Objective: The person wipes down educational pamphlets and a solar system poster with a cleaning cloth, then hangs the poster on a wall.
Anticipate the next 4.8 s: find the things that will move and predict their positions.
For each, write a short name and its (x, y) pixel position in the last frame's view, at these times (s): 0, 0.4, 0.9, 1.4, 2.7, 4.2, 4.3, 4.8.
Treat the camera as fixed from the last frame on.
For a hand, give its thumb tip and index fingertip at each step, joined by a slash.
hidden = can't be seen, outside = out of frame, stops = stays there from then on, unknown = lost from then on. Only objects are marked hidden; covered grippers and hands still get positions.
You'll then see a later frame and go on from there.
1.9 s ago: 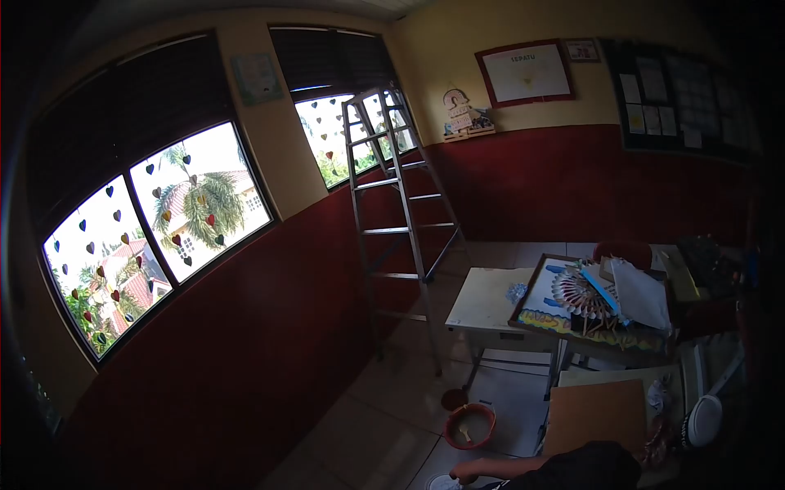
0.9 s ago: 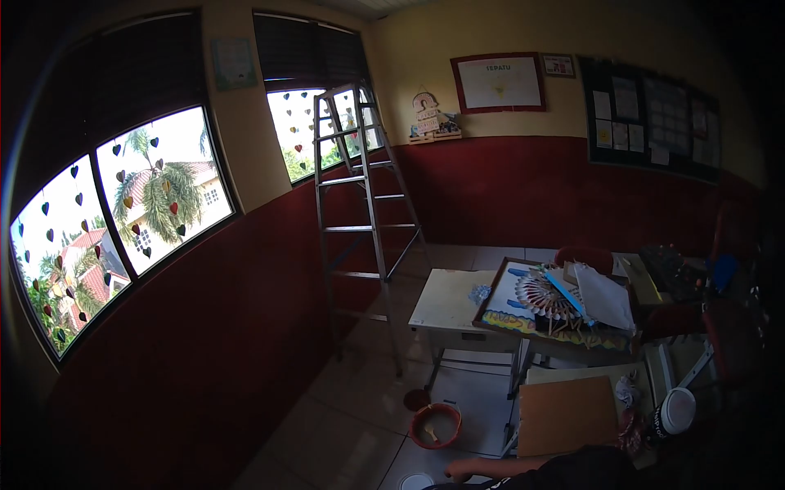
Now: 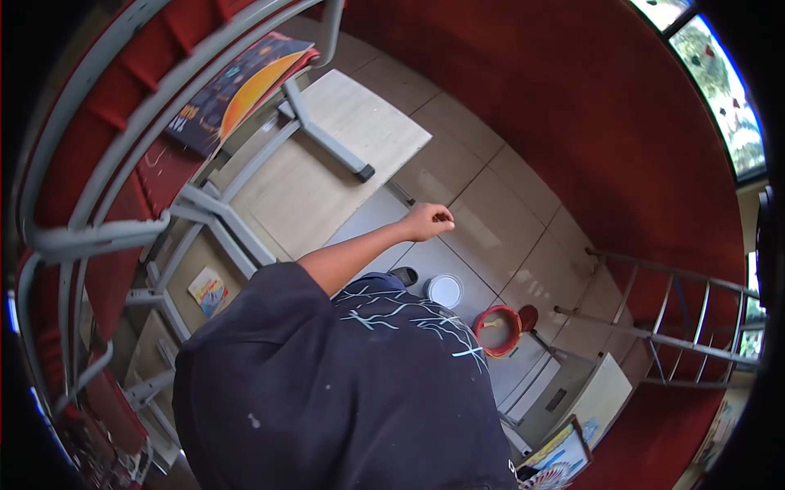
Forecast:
solar system poster: (239, 92) (239, 92) (257, 93) (255, 102) (306, 155) (613, 315) (605, 311) (585, 335)
left hand: (452, 226)/(449, 222) (285, 166)/(286, 169) (220, 119)/(241, 126) (214, 130)/(233, 131) (284, 346)/(277, 303) (655, 291)/(640, 288) (648, 293)/(636, 290) (651, 326)/(639, 316)
right hand: (459, 378)/(461, 370) (494, 279)/(497, 268) (441, 255)/(442, 253) (451, 178)/(449, 180) (448, 126)/(449, 128) (453, 389)/(458, 408) (446, 428)/(452, 449) outside

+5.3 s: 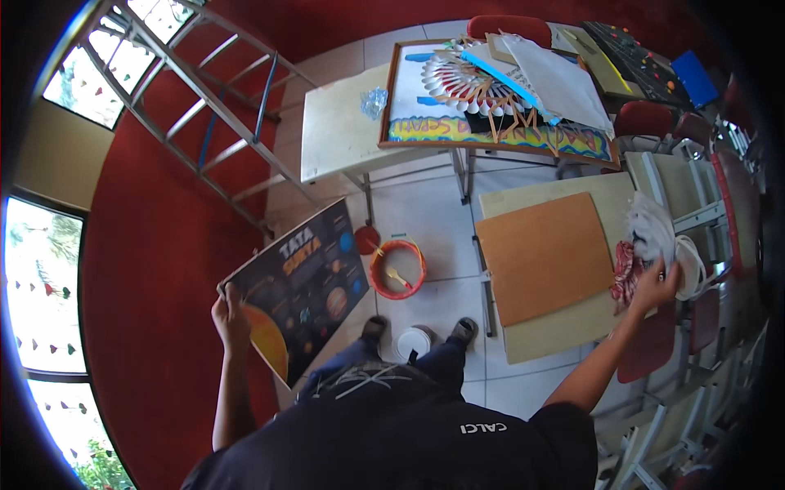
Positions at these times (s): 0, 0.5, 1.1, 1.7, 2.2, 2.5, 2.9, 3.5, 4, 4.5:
solar system poster: (302, 289) (297, 280) (305, 435) outside outside outside stops
grey-white cleaning cloth: (653, 230) (421, 434) outside (258, 489) outside outside outside outside outside outside
left hand: (228, 286)/(243, 291) (283, 263)/(279, 269) (285, 417)/(281, 402) outside outside outside/(360, 489) outside/(367, 485) outside/(363, 484) outside/(360, 488) outside/(357, 488)
right hand: (662, 255)/(673, 254) (442, 457)/(458, 457) outside outside outside outside outside outside outside outside

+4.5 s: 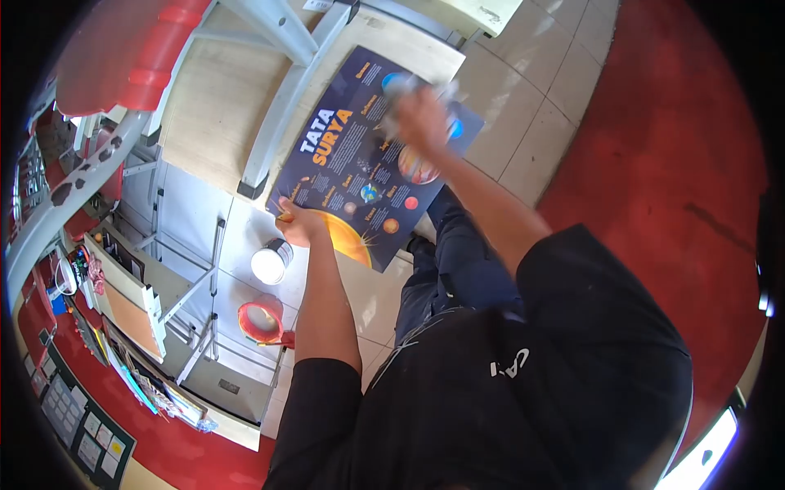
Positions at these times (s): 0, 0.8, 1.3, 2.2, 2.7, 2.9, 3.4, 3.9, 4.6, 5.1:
grey-white cleaning cloth: (417, 107) (427, 139) (501, 51) (345, 121) (338, 211) (280, 191) (350, 228) (376, 212) (482, 64) (281, 194)
left hand: (281, 198)/(287, 216) (284, 198)/(290, 216) (282, 198)/(292, 214) (271, 205)/(278, 216) (265, 224)/(272, 217) (265, 236)/(271, 223) (273, 210)/(277, 227) (284, 194)/(282, 220) (266, 217)/(275, 221) (262, 238)/(266, 215)
right hand: (398, 116)/(402, 112) (418, 167)/(419, 162) (497, 37)/(497, 33) (333, 131)/(327, 115) (343, 225)/(328, 218) (288, 217)/(273, 212) (365, 250)/(351, 246) (380, 234)/(369, 217) (489, 73)/(486, 53) (292, 210)/(277, 193)

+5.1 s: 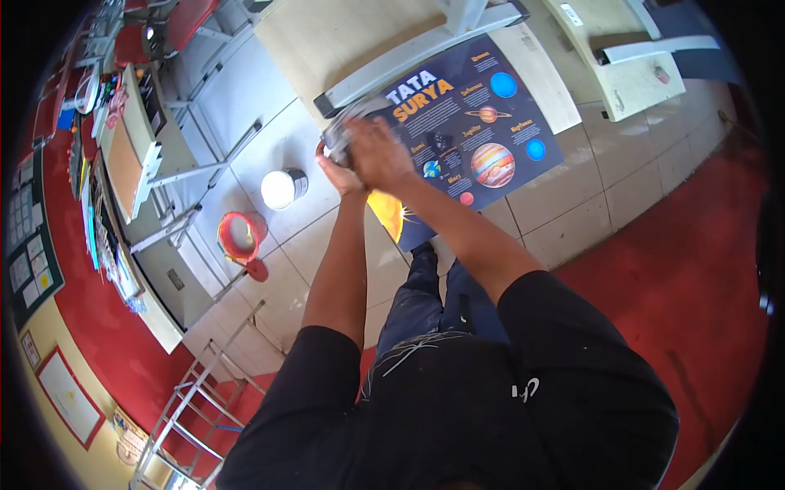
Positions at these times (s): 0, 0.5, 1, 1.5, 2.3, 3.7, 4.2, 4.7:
solar system poster: (444, 137) (441, 142) (450, 139) (453, 139) (388, 204) (643, 383) (697, 429) outside
grey-white cleaning cloth: (356, 129) (478, 137) (426, 196) (595, 185) (606, 140) hidden hidden hidden
left hand: (309, 159)/(323, 140) (334, 143)/(326, 147) (372, 132)/(327, 146) (372, 130)/(331, 150) (270, 236)/(273, 227) (711, 217)/(677, 203) unknown
right hand: (357, 150)/(352, 125) (508, 151)/(507, 130) (453, 203)/(451, 183) (602, 210)/(601, 205) (631, 139)/(626, 132) (625, 440)/(633, 433) outside outside

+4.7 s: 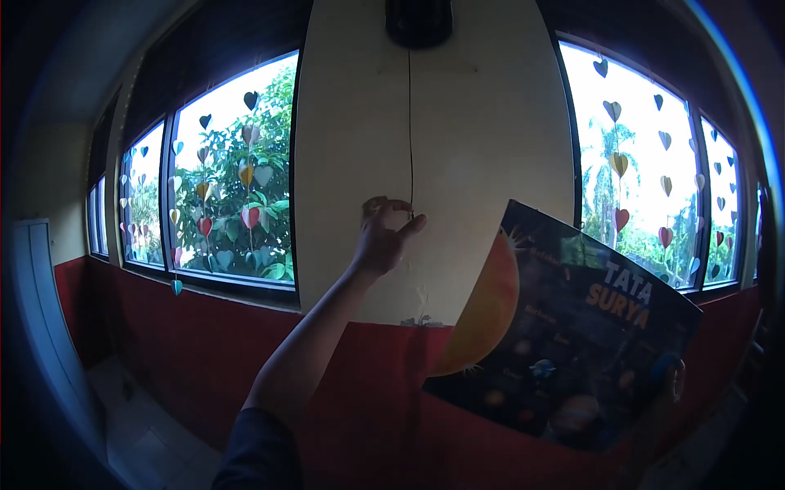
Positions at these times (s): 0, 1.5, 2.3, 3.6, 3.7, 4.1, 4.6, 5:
solar system poster: (564, 331) (429, 146) (429, 142) (431, 143) (432, 143) (433, 143) stops
left hand: (422, 221)/(405, 210) (353, 100)/(331, 94) (351, 94)/(328, 80) (388, 73)/(371, 62) (389, 73)/(373, 61) (391, 77)/(376, 68) (389, 79)/(372, 71) (389, 82)/(373, 73)
right hand: (671, 365)/(672, 356) (526, 116)/(524, 114) (520, 112)/(518, 110) (521, 115)/(519, 113) (521, 115)/(519, 113) (521, 114)/(518, 111) (520, 107)/(515, 105) (518, 113)/(519, 108)

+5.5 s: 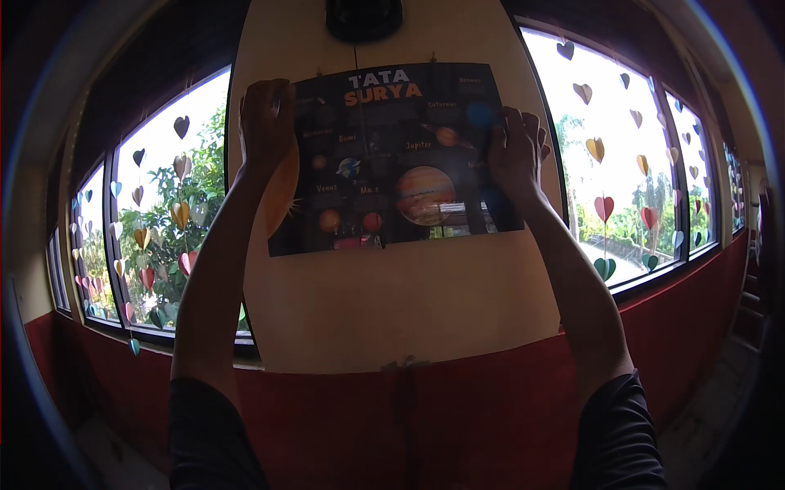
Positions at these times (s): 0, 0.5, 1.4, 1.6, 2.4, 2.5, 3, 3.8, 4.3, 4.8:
solar system poster: (394, 157) (384, 158) (356, 163) (348, 164) (379, 156) (377, 156) (411, 191) hidden hidden hidden
left hand: (290, 89)/(284, 82) (224, 137)/(213, 121) (294, 336)/(275, 311) (287, 319)/(269, 317) (271, 144)/(238, 118) (270, 140)/(238, 111) (326, 437)/(330, 408) outside (631, 435)/(625, 435) (660, 461)/(656, 461)
right hand: (499, 128)/(501, 110) (520, 139)/(521, 119) (482, 215)/(487, 189) (466, 231)/(469, 202) (476, 254)/(471, 210) (474, 254)/(470, 208) (441, 391)/(448, 368) outside outside unknown

